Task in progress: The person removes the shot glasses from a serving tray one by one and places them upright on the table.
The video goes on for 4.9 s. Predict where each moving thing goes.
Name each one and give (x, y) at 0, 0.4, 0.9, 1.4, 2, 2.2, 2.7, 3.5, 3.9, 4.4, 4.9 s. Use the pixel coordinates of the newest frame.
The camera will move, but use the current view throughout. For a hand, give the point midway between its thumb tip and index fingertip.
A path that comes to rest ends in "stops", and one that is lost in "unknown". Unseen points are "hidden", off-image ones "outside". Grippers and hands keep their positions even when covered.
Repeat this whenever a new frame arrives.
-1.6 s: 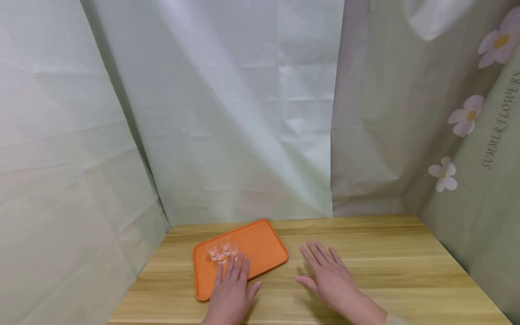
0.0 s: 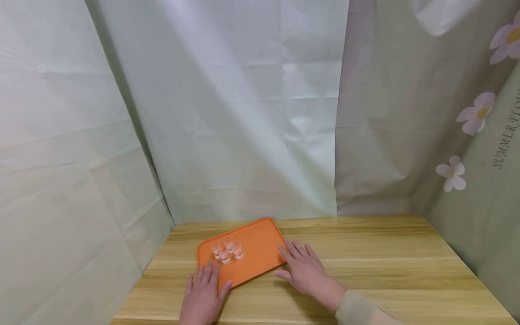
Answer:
orange serving tray: (243, 254) (243, 254) (243, 254) (243, 253) (245, 254) (247, 254) (253, 255) (266, 255) (272, 255) (279, 256) (284, 256)
clear shot glass: (238, 251) (238, 251) (238, 251) (238, 251) (240, 251) (241, 251) (247, 251) (260, 252) (266, 252) (272, 252) (277, 253)
clear shot glass: (229, 245) (229, 245) (229, 245) (229, 245) (231, 245) (233, 245) (239, 246) (252, 246) (258, 246) (264, 245) (270, 246)
clear shot glass: (225, 255) (225, 255) (225, 255) (225, 255) (227, 256) (229, 255) (235, 255) (246, 254) (252, 254) (258, 253) (263, 253)
left hand: (215, 274) (210, 273) (208, 275) (205, 278) (207, 276) (209, 276) (215, 275) (227, 274) (232, 273) (237, 272) (242, 270)
right hand: (269, 261) (268, 263) (268, 266) (268, 268) (271, 271) (272, 272) (279, 278) (288, 285) (295, 287) (302, 290) (309, 294)

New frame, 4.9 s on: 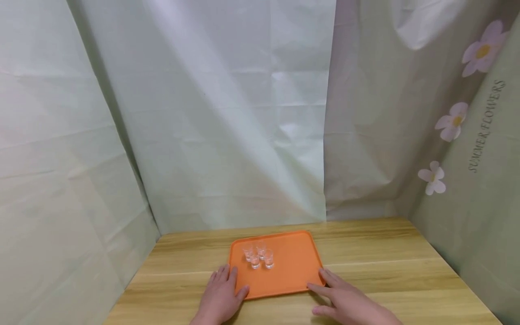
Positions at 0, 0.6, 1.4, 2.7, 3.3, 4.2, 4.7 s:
orange serving tray: (276, 263) (285, 263) (290, 264) stops
clear shot glass: (269, 260) (278, 259) (283, 259) (283, 259) (283, 258) (283, 258) (289, 256)
clear shot glass: (262, 253) (270, 251) (276, 251) stops
clear shot glass: (255, 261) (264, 259) (269, 259) stops
left hand: (233, 279) (242, 278) (247, 277) (234, 272) stops
right hand: (302, 300) (311, 303) (316, 304) (282, 255) (271, 255) (272, 259) (278, 258)

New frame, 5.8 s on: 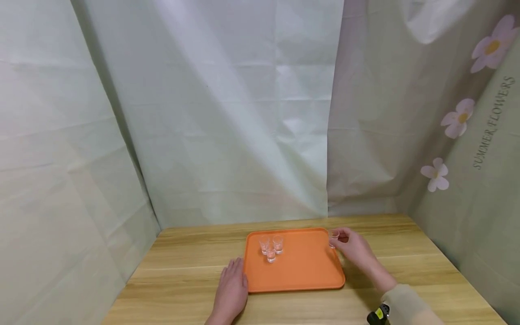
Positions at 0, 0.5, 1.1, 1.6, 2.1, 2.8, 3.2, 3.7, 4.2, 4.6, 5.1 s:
clear shot glass: (334, 239) (351, 238) stops
right hand: (323, 238) (341, 236) (343, 236) (343, 236) (344, 230) (316, 228) (295, 234) (278, 237) (271, 242) (269, 245) (268, 247)

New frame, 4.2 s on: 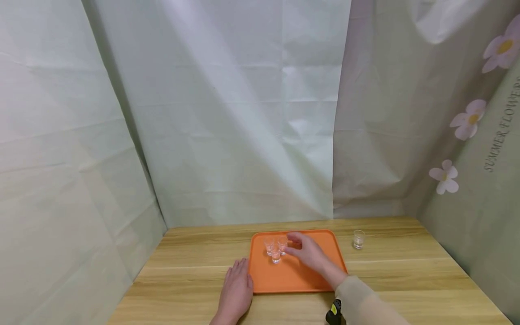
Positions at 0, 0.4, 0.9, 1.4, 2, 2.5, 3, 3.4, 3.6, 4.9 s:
clear shot glass: (283, 246) (283, 246) (284, 246) (287, 246) (303, 247) (320, 248) (336, 250) (351, 251) (358, 251) (380, 242)
right hand: (276, 243) (274, 246) (273, 248) (275, 248) (291, 248) (308, 249) (324, 249) (339, 249) (347, 250) (370, 240)

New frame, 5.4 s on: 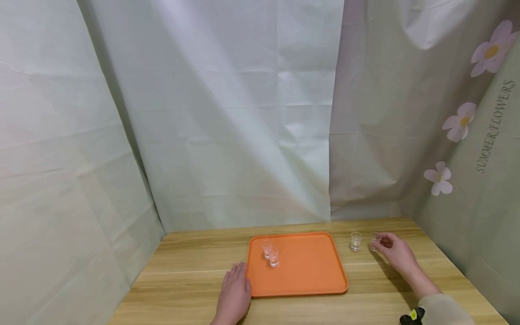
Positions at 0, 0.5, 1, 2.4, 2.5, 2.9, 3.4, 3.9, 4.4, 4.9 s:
right hand: (366, 241) (366, 241) (375, 232) (300, 248) (296, 249) (282, 253) (272, 255) (265, 255) (261, 256) (263, 259)

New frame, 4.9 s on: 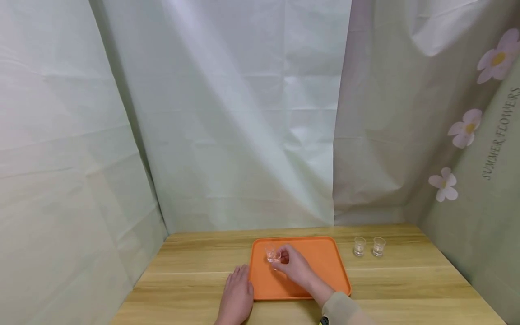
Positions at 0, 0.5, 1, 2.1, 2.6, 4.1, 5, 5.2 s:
clear shot glass: (277, 260) (277, 260) (286, 261) (320, 260) (341, 258) (364, 264) stops
right hand: (266, 262) (267, 262) (274, 262) (310, 259) (330, 258) (354, 263) (349, 247) (344, 246)

